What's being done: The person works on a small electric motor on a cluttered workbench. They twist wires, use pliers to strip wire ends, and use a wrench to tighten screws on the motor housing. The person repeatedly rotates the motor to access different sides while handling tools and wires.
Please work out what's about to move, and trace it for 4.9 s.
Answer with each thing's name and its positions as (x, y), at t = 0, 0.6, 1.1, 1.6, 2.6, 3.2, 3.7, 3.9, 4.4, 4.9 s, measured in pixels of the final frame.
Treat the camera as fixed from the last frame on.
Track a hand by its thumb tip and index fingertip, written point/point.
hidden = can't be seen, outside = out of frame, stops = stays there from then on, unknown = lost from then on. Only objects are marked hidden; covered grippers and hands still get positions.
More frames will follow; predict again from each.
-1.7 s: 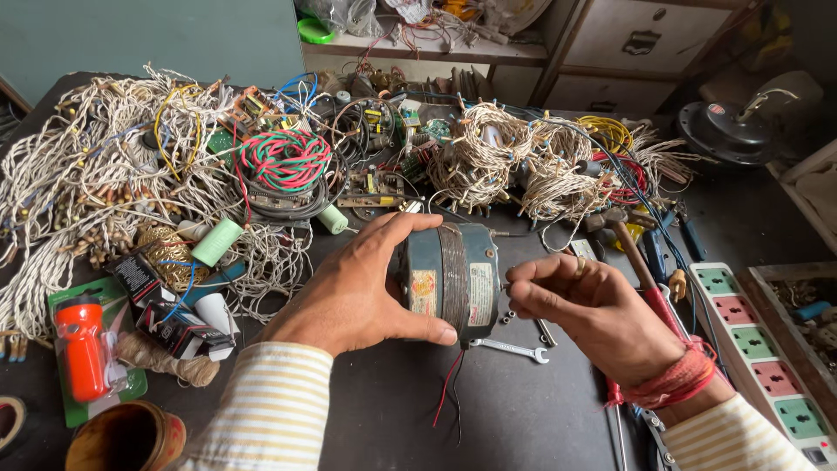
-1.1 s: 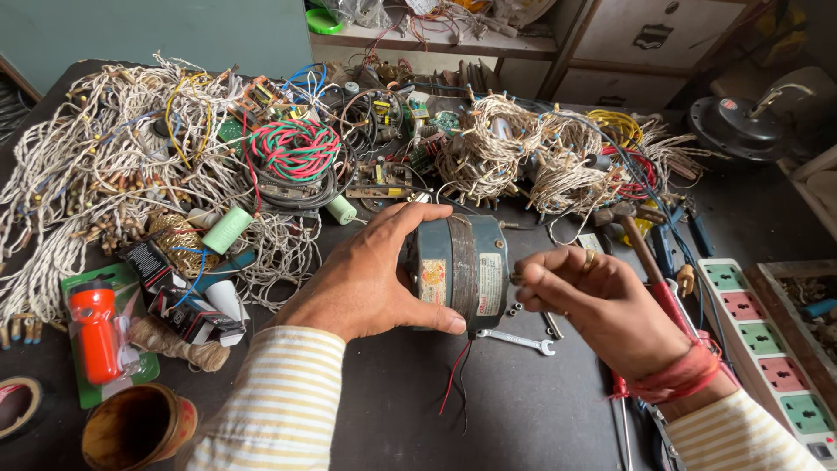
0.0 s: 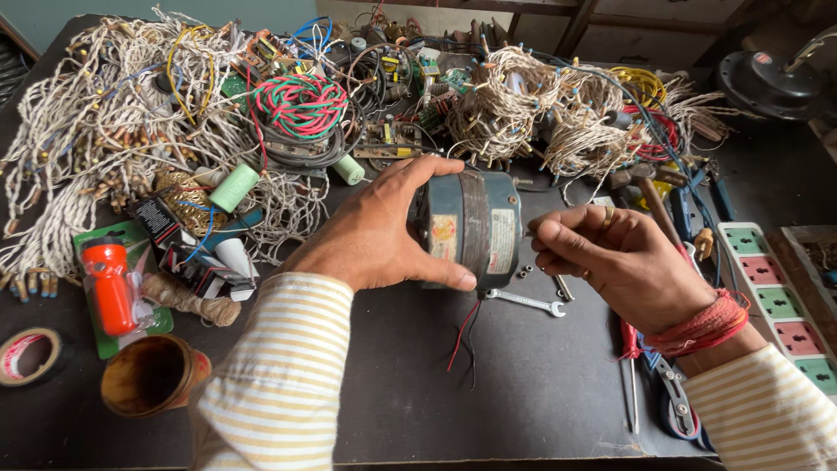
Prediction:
right hand: (560, 231)/(542, 234) (560, 236)/(541, 238) (555, 243)/(539, 238) (571, 235)/(555, 231) (540, 237)/(525, 242) (529, 249)/(526, 242) (528, 246)/(528, 240) (531, 243)/(531, 237) (537, 241)/(534, 235) (546, 277)/(545, 267)

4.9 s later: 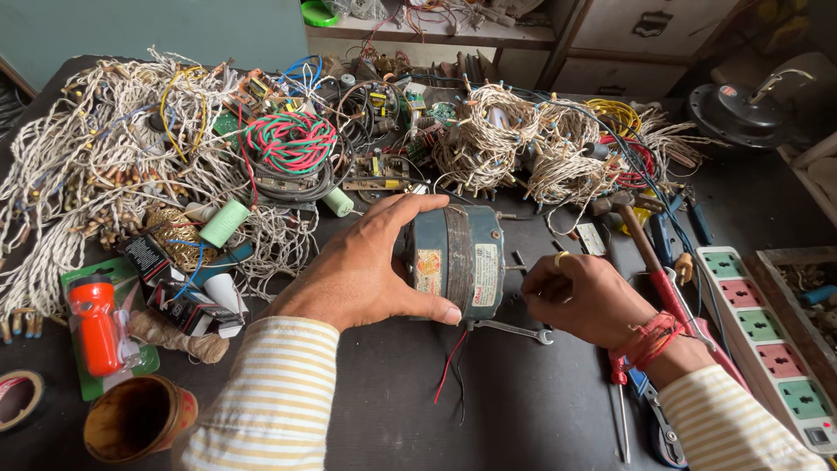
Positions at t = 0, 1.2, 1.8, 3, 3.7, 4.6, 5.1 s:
long steel motor bolt: (514, 268) (405, 267) (408, 271) (374, 291) hidden (549, 263) hidden
left hand: (450, 324)/(438, 201) (439, 294)/(427, 197) (404, 276)/(405, 280) (335, 297)/(356, 273) (384, 239)/(389, 218) (473, 274)/(483, 229) (472, 275)/(482, 230)
right hand: (535, 304)/(533, 294) (530, 265)/(517, 266) (514, 277)/(509, 264) (516, 271)/(511, 268) (516, 268)/(515, 265) (566, 280)/(583, 280) (541, 300)/(534, 283)

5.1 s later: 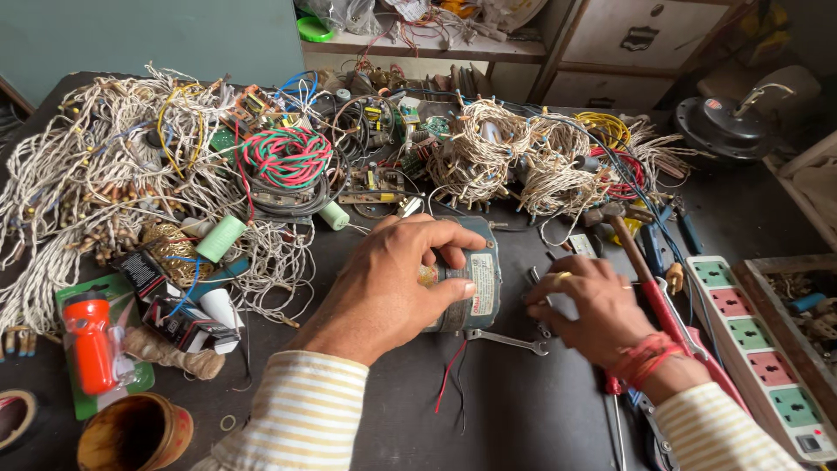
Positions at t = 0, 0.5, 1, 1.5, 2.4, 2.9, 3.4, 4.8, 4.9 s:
small silver wrench: (509, 341) (509, 341) (509, 341) (525, 337) (606, 217) (580, 226) (515, 324) (539, 234) (538, 245)
left hand: (466, 291)/(476, 247) (454, 273)/(401, 220) (449, 324)/(387, 237) (453, 309)/(385, 245) (455, 305)/(418, 218) (457, 310)/(423, 220) stops
right hand: (535, 314)/(528, 296) (510, 266)/(498, 249) (504, 297)/(489, 246) (510, 339)/(507, 314) (585, 219)/(573, 209) (552, 228)/(531, 236) (516, 287)/(508, 325) (524, 245)/(514, 237) (518, 251)/(515, 240)

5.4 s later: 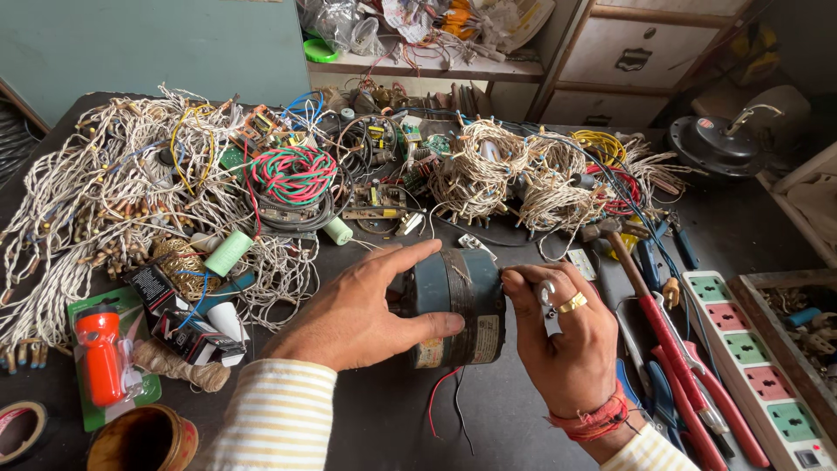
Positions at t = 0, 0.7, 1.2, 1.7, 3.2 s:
small silver wrench: (545, 301) (533, 321) (520, 288) (506, 293) (543, 469)
left hand: (461, 333)/(430, 242) (471, 358)/(432, 238) (467, 363)/(437, 240) stops
right hand: (513, 279)/(517, 276) (502, 286)/(502, 271) (541, 325)/(517, 302) (526, 348)/(503, 343) (542, 344)/(535, 333)

